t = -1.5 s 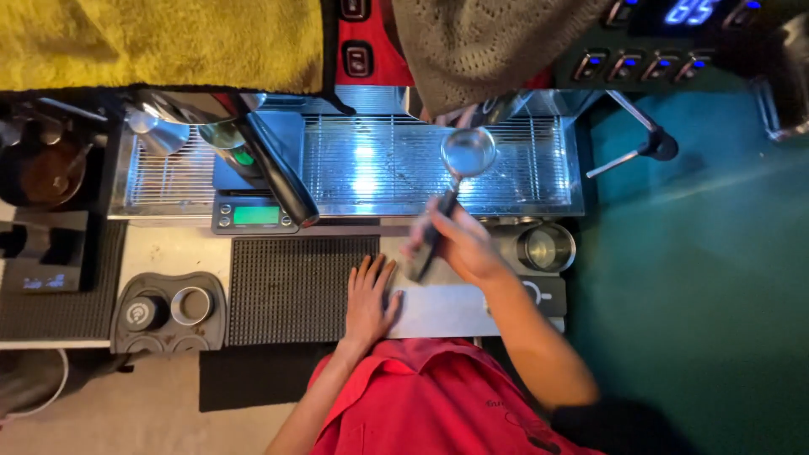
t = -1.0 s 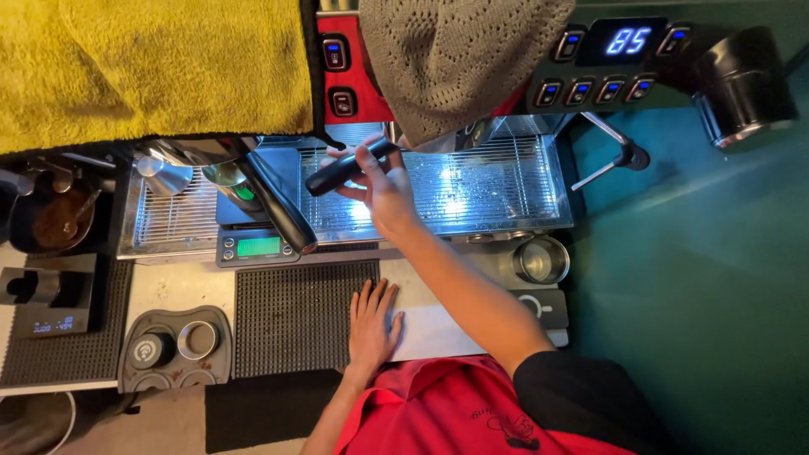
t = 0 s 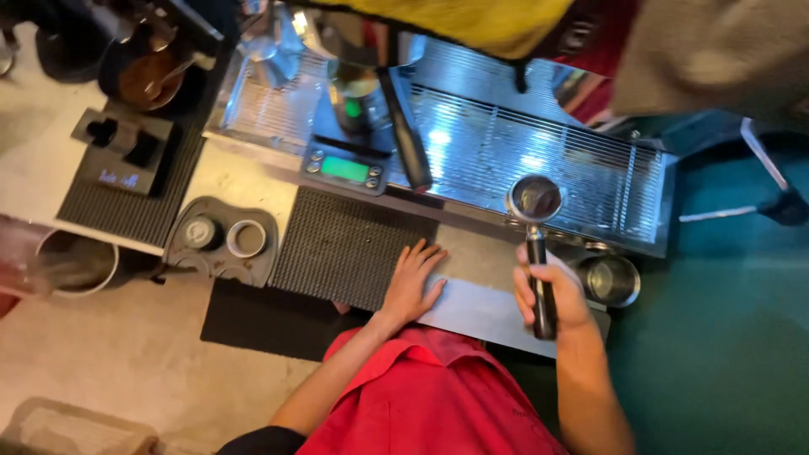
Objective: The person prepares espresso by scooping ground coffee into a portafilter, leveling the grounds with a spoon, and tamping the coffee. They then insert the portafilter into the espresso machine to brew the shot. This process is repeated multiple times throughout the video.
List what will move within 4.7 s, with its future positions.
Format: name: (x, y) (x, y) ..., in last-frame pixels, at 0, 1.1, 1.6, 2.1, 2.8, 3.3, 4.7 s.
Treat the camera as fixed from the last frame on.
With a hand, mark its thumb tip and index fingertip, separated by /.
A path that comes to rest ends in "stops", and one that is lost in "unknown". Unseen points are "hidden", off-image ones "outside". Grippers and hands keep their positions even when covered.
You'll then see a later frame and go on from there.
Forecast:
steel portafilter with black handle: (536, 243) (54, 269) (71, 265) (74, 263) (50, 262) (47, 255) (272, 279)
brown cleaning rag: (69, 265) (12, 275) outside outside (16, 271) (65, 262) (64, 257)
left hand: (443, 281)/(446, 253) (14, 268)/(52, 286) outside (15, 257)/(52, 252) (43, 287)/(58, 279) (92, 271)/(96, 267) (251, 257)/(265, 226)
right hand: (533, 269)/(520, 257) (96, 285)/(71, 262) (109, 285)/(87, 262) (102, 291)/(101, 268) (78, 286)/(84, 274) (68, 273)/(89, 256) (269, 296)/(288, 290)

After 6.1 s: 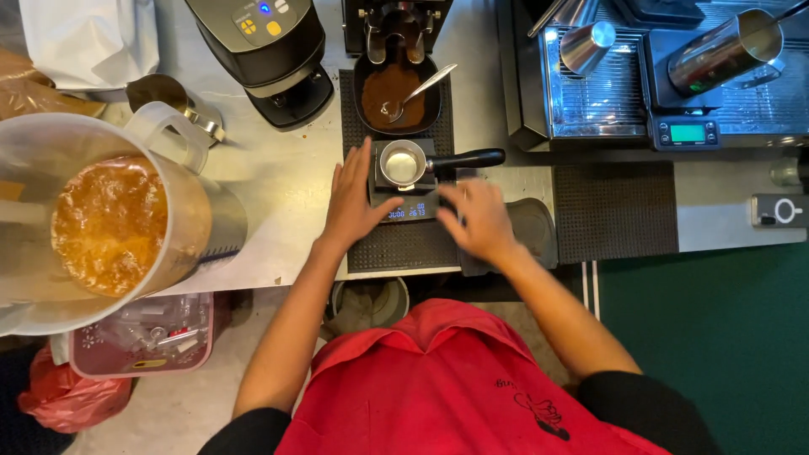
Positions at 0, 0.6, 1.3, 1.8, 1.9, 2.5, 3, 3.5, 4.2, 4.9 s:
metal spoon: (420, 90) (422, 94) (434, 87) (438, 98) (435, 105) (453, 110) (456, 93) (432, 90) (432, 98) (459, 99)
left hand: (404, 206)/(368, 140) (356, 205)/(331, 177) stops
right hand: (438, 212)/(438, 190) (455, 49)/(454, 59) (449, 91)/(437, 81) (464, 90)/(455, 88) (460, 94)/(449, 94) (499, 85)/(482, 84) (496, 98)/(481, 92) (469, 80)/(457, 78) (469, 86)/(456, 85) (497, 107)/(483, 101)

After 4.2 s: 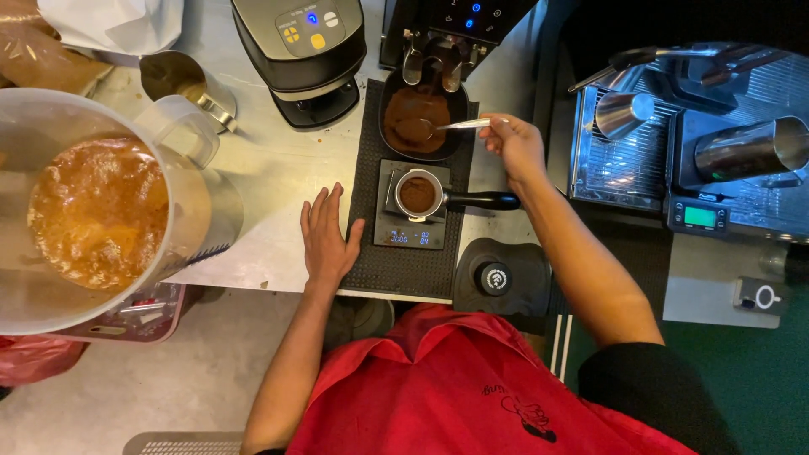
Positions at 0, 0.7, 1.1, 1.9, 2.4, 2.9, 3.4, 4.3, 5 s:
metal spoon: (455, 125) (487, 140) (461, 134) (480, 172) (459, 135) (459, 129) (476, 138) (470, 149) (434, 116)
right hand: (496, 121)/(482, 116) (524, 156)/(511, 147) (496, 121)/(484, 120) (535, 186)/(519, 181) (498, 125)/(485, 125) (508, 121)/(494, 117) (523, 136)/(509, 129) (531, 140)/(515, 134) (454, 177)/(473, 214)

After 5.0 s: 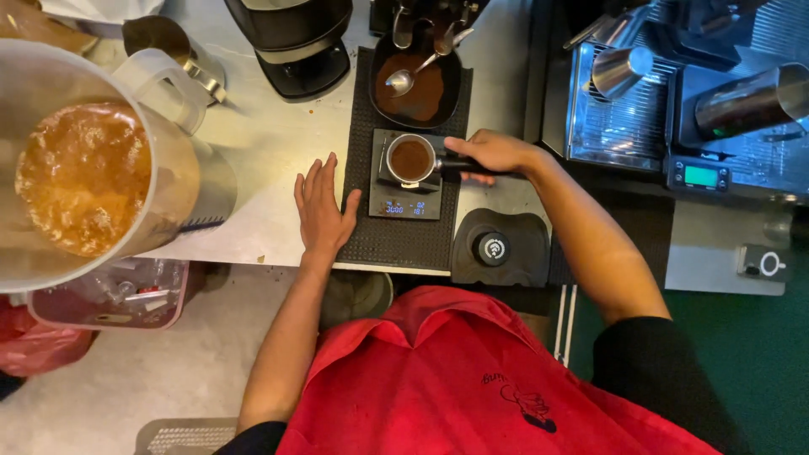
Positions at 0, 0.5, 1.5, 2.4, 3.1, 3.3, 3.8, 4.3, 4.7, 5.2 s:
steel portafilter with black handle: (442, 163) (536, 292) (522, 308) (528, 308) (531, 305) (536, 309) (556, 325) (514, 320) (385, 162) (323, 71)
metal dosing ring: (411, 158) (525, 260) (551, 248) (534, 233) stops
round black coffee distributor with white logo: (492, 249) (492, 249) (492, 249) (536, 292) (531, 286) (522, 274) (494, 242) stops
left hand: (359, 189)/(333, 155) (399, 218)/(394, 196) (559, 270)/(567, 227) (538, 316)/(547, 276) (537, 316)/(553, 290) (536, 299)/(549, 267) (564, 306)/(553, 283) (541, 335)/(530, 294) (370, 231)/(383, 216) (359, 212)/(348, 186)
right hand: (447, 141)/(467, 179) (536, 311)/(530, 333) (522, 324)/(513, 335) (529, 322)/(525, 336) (531, 322)/(528, 339) (537, 323)/(535, 342) (565, 338)/(561, 345) (522, 323)/(523, 330) (402, 176)/(397, 199) (304, 76)/(321, 96)

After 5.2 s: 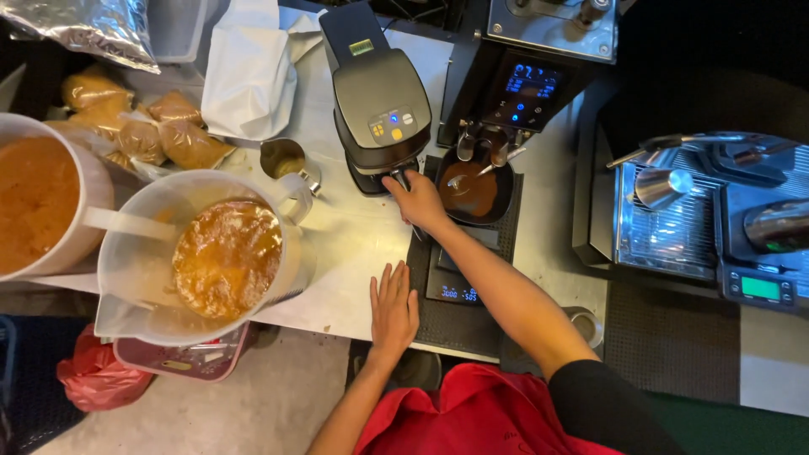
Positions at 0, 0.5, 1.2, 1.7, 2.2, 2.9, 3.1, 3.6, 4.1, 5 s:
steel portafilter with black handle: (399, 177) (398, 177) (457, 278) (621, 352) (667, 346) (623, 317) (628, 317) (615, 314) (616, 318) (619, 319)
left hand: (415, 291)/(407, 267) (415, 289)/(407, 265) (418, 291)/(409, 265) (576, 356)/(582, 349) (663, 354)/(656, 348) (629, 327)/(627, 333) (642, 331)/(631, 332) (627, 328)/(619, 328) (626, 332)/(617, 332) (633, 337)/(622, 331)
right hand: (383, 179)/(394, 194) (386, 179)/(394, 195) (449, 291)/(459, 309) (628, 377)/(618, 350) (700, 378)/(703, 334) (698, 344)/(707, 323) (694, 342)/(705, 320) (697, 341)/(711, 320) (701, 346)/(712, 323) (701, 346)/(704, 323)

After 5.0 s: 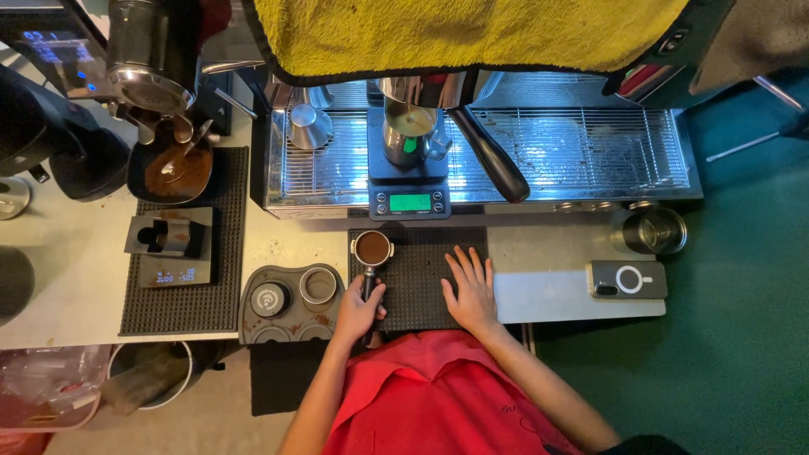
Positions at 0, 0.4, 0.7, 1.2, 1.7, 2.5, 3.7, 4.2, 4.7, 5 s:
steel portafilter with black handle: (369, 272) (370, 271) (368, 270) (364, 269) (387, 284) (578, 130) (587, 136) (682, 121) (672, 133) (672, 133)
left hand: (381, 286)/(379, 283) (381, 285)/(379, 281) (380, 284)/(379, 282) (377, 282)/(375, 283) (389, 297)/(400, 293) (492, 275)/(488, 265) (538, 263)/(536, 265) (584, 232)/(594, 180) (438, 246)/(432, 220) (382, 220)/(362, 182)
right hand: (443, 280)/(446, 257) (443, 280)/(446, 257) (456, 268)/(453, 255) (570, 121)/(685, 38) (443, 298)/(439, 298) (547, 158)/(548, 137) (564, 137)/(568, 136) (672, 180)/(671, 97) (512, 230)/(505, 215) (439, 192)/(449, 170)

